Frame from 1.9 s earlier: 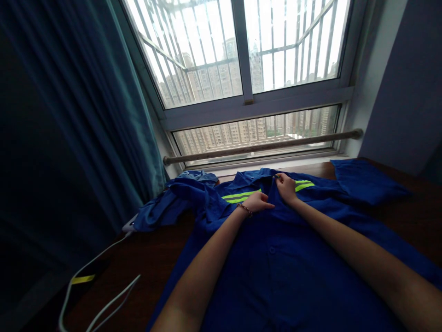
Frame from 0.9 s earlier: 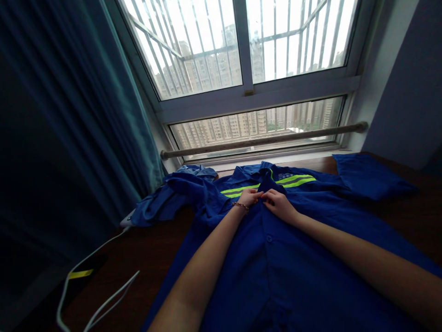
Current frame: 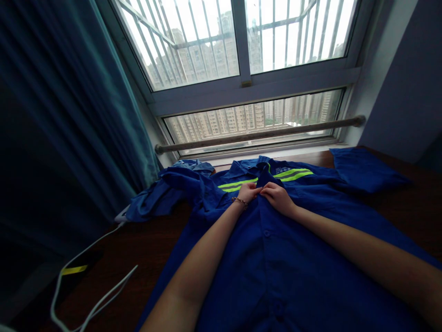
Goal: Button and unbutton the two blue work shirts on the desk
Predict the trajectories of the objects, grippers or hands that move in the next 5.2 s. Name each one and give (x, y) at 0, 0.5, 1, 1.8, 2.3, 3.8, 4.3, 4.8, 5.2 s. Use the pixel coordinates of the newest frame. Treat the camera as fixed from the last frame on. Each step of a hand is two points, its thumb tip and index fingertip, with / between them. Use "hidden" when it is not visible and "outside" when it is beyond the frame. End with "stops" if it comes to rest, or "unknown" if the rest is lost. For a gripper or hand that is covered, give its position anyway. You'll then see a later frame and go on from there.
left hand: (266, 188)/(255, 192) (264, 188)/(263, 191) (268, 180)/(266, 185) (270, 209)/(271, 204) (271, 205)/(268, 208) unknown
right hand: (263, 193)/(260, 196) (265, 192)/(266, 196) (270, 188)/(267, 183) (271, 201)/(268, 200) (271, 213)/(268, 209) (283, 189)/(287, 192) (288, 182)/(293, 185) (269, 210)/(268, 212) (268, 214)/(267, 212)

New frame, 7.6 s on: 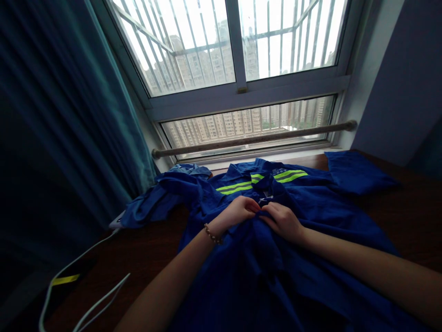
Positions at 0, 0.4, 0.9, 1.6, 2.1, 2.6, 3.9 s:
left hand: (254, 216)/(263, 213) (256, 215)/(260, 217) (238, 200)/(242, 200) (261, 211)/(256, 214) (263, 217)/(260, 217) (264, 218)/(260, 218) (264, 212)/(261, 216)
right hand: (263, 217)/(262, 213) (263, 214)/(264, 213) (276, 194)/(273, 196) (271, 200)/(272, 193) (261, 222)/(255, 215) (259, 227)/(257, 230) (263, 221)/(261, 218)

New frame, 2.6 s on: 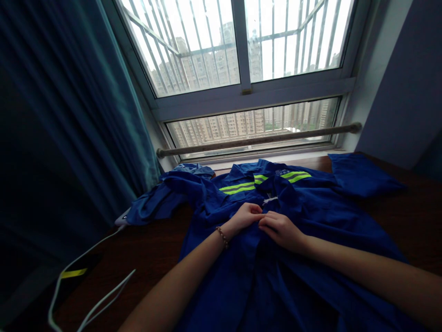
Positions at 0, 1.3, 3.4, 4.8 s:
blue work shirt with neon yellow stripes: (276, 243) (276, 243) (274, 231) hidden
left hand: (268, 218)/(264, 218) (268, 212)/(264, 216) (256, 193)/(260, 199) unknown
right hand: (263, 227)/(261, 229) (266, 221)/(265, 218) unknown

